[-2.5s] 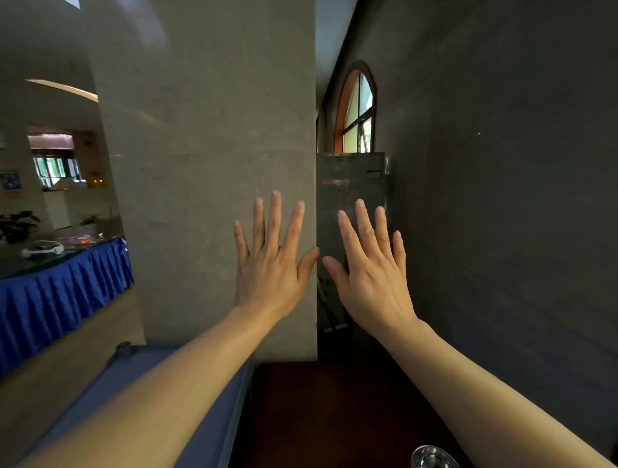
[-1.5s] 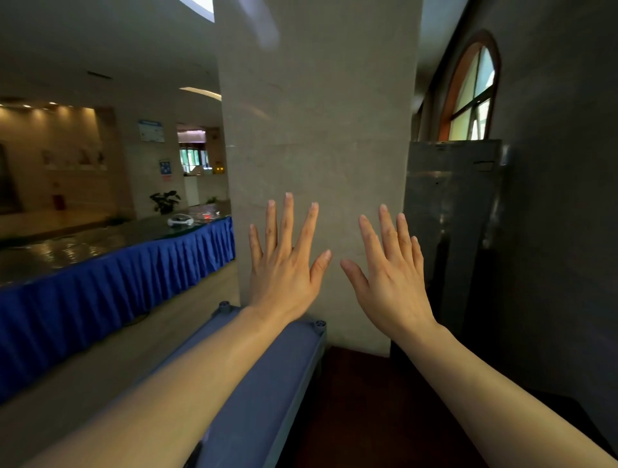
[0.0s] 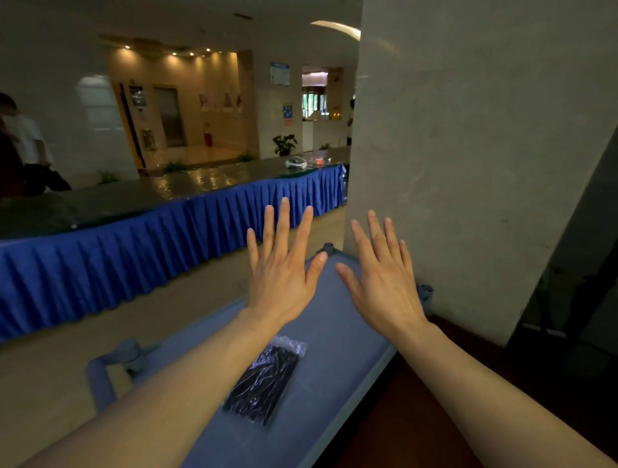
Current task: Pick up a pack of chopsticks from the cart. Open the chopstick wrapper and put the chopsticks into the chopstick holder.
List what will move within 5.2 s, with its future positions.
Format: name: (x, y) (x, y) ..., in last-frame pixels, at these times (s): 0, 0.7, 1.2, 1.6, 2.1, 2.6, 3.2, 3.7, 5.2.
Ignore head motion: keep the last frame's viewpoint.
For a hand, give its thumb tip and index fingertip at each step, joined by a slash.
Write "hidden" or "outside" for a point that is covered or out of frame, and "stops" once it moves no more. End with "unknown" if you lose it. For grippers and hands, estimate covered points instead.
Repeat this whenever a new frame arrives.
clear plastic chopstick wrapper: (265, 380) (265, 380) (265, 380) (264, 376) (266, 376) (267, 379) (278, 357) (314, 333) (492, 296)
left hand: (322, 250)/(304, 208) (264, 307)/(249, 272) (252, 341)/(240, 315) (249, 366)/(231, 349) (252, 368)/(243, 366) (252, 369)/(246, 366) (265, 346)/(262, 347) (309, 319)/(306, 315) (482, 281)/(488, 274)
right hand: (340, 262)/(357, 220) (276, 318)/(292, 283) (264, 344)/(279, 316) (263, 373)/(282, 349) (273, 383)/(286, 366) (281, 383)/(300, 360) (297, 356)/(311, 339) (334, 336)/(348, 319) (528, 311)/(563, 284)

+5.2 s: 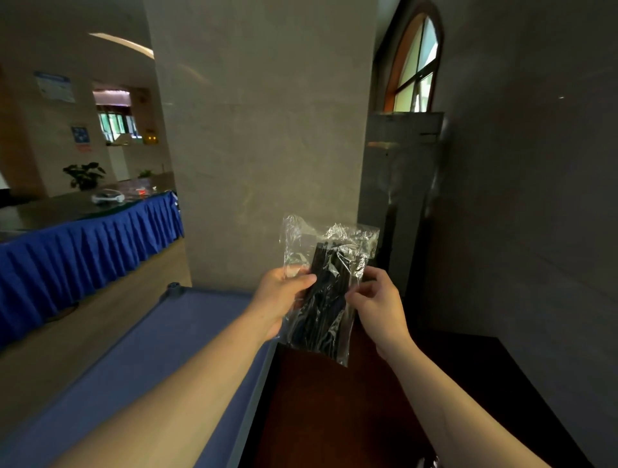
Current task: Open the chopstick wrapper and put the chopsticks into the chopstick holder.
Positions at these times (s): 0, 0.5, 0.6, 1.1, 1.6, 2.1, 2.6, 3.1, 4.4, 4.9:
clear plastic chopstick wrapper: (324, 290) (374, 315) (386, 316) (397, 314) (387, 310) (385, 300) (383, 301) (378, 307) (377, 329) (377, 324)
left hand: (314, 280)/(316, 273) (370, 294)/(370, 286) (381, 299)/(385, 288) (394, 302)/(395, 292) (381, 301)/(387, 294) (371, 310)/(377, 294) (368, 315)/(375, 305) (367, 321)/(374, 310) (385, 353)/(382, 318) (390, 331)/(388, 318)
right hand: (348, 292)/(362, 265) (375, 275)/(382, 250) (378, 278)/(384, 255) (390, 265)/(392, 263) (395, 233)/(393, 235) (420, 205)/(422, 208) (435, 235)/(433, 234) (377, 282)/(377, 253) (399, 303)/(399, 295) (370, 296)/(389, 290)

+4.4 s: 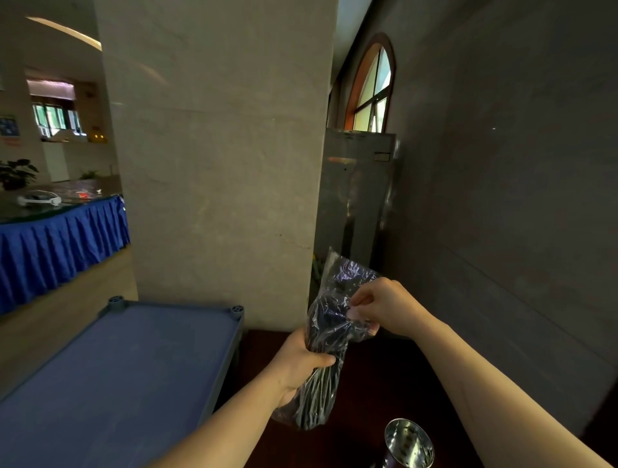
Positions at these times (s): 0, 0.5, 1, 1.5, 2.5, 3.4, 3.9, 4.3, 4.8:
clear plastic chopstick wrapper: (328, 340) (328, 335) (324, 341) (322, 346) (327, 350) (323, 354) (335, 342) (351, 338) (350, 357)
bundle of black chopsticks: hidden hidden hidden (330, 327) (351, 298) (429, 271) (448, 333) (430, 391) (426, 399)
bundle of black chopsticks: hidden hidden hidden hidden (319, 368) (313, 371) (327, 361) (344, 363) (344, 384)
left hand: (336, 364)/(334, 328) (340, 341)/(340, 328) (339, 345)/(337, 329) (336, 352)/(336, 336) (340, 369)/(342, 360) (333, 369)/(334, 363) (343, 352)/(342, 352) (358, 356)/(357, 352) (358, 375)/(355, 373)
right hand: (349, 313)/(350, 306) (322, 307)/(341, 301) (320, 303)/(321, 303) (328, 286)/(320, 292) (353, 252)/(348, 261) (454, 223)/(453, 228) (451, 290)/(451, 293) (422, 346)/(423, 348) (414, 351)/(415, 352)

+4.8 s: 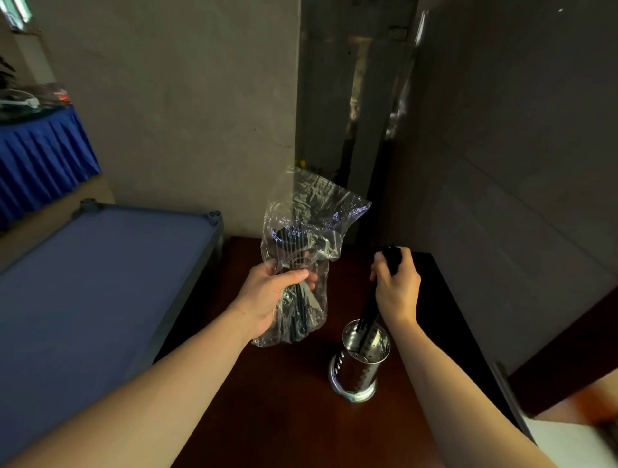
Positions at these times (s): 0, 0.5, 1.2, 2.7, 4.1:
clear plastic chopstick wrapper: (301, 257) (308, 272) (305, 277) (303, 279) (284, 279)
bundle of black chopsticks: (375, 299) (368, 327) (362, 343) (354, 332) (354, 332)
bundle of black chopsticks: (293, 283) (300, 295) (298, 300) (296, 294) (296, 258)
left hand: (307, 274)/(308, 273) (313, 289)/(313, 282) (313, 295)/(313, 288) (315, 293)/(317, 283) (308, 291)/(311, 269)
right hand: (379, 253)/(380, 254) (360, 299)/(363, 299) (360, 320)/(359, 313) (301, 247)/(313, 233) (295, 226)/(297, 226)

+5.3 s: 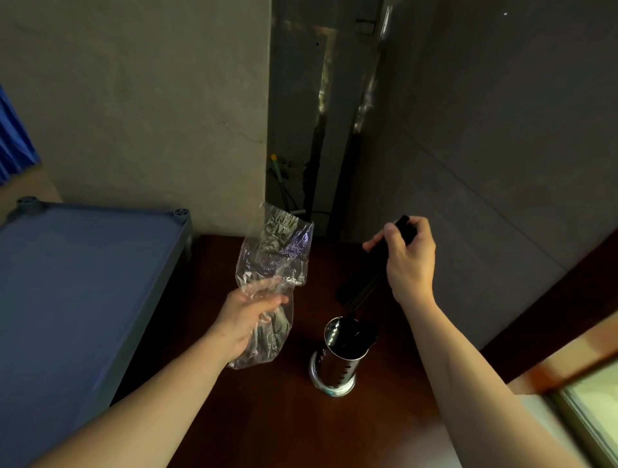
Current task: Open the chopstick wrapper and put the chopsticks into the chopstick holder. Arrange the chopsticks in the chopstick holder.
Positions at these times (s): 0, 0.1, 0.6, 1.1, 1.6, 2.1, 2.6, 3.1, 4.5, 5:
clear plastic chopstick wrapper: (271, 287) (272, 286) (269, 292) (277, 298) (279, 299) (274, 295) (269, 274) (263, 292) (237, 344) (237, 344)
bundle of black chopsticks: (377, 262) (369, 282) (350, 323) (344, 335) (341, 338) hidden hidden hidden hidden hidden
left hand: (282, 301)/(280, 282) (283, 301)/(281, 283) (281, 309)/(281, 291) (287, 316)/(287, 296) (289, 316)/(289, 297) (289, 312)/(288, 292) (282, 287)/(286, 273) (243, 293)/(245, 291) (275, 309)/(274, 293) (317, 313)/(325, 287)
right hand: (389, 223)/(393, 223) (381, 241)/(384, 242) (350, 293)/(354, 291) (341, 315)/(349, 309) (334, 330)/(337, 329) (334, 312)/(340, 293) (290, 285)/(292, 291) (286, 299)/(295, 307) (367, 322)/(368, 335) (393, 331)/(389, 335)

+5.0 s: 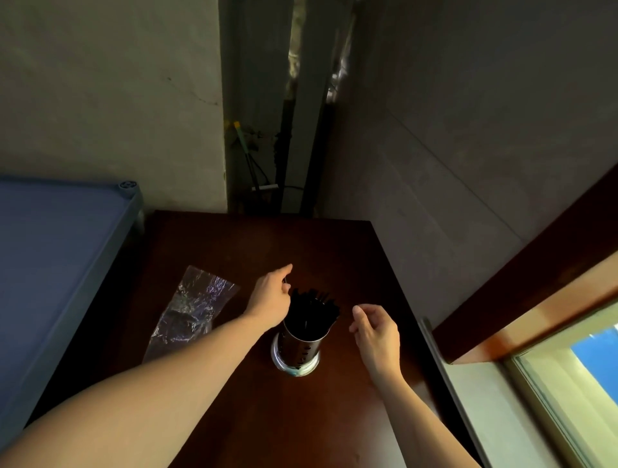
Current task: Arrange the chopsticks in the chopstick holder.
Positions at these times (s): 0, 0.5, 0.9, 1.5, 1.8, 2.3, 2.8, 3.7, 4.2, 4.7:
a few black chopsticks: hidden hidden hidden hidden hidden (315, 313) (333, 293) (321, 259) (356, 283) (328, 308)
left hand: (279, 290)/(289, 263) (303, 282)/(310, 270) (310, 307)/(320, 295) (267, 310)/(275, 290) (270, 323)/(285, 307) (271, 312)/(284, 297) (318, 303)/(327, 278) (308, 247)/(311, 249) (271, 270)/(272, 272) (273, 285)/(277, 284)
right hand: (357, 307)/(353, 311) (324, 315)/(328, 320) (326, 315)/(330, 319) (320, 330)/(331, 328) (315, 316)/(325, 315) (315, 305)/(320, 312) (333, 272)/(335, 280) (346, 264)/(330, 268) (365, 265)/(357, 277) (327, 298)/(328, 313)

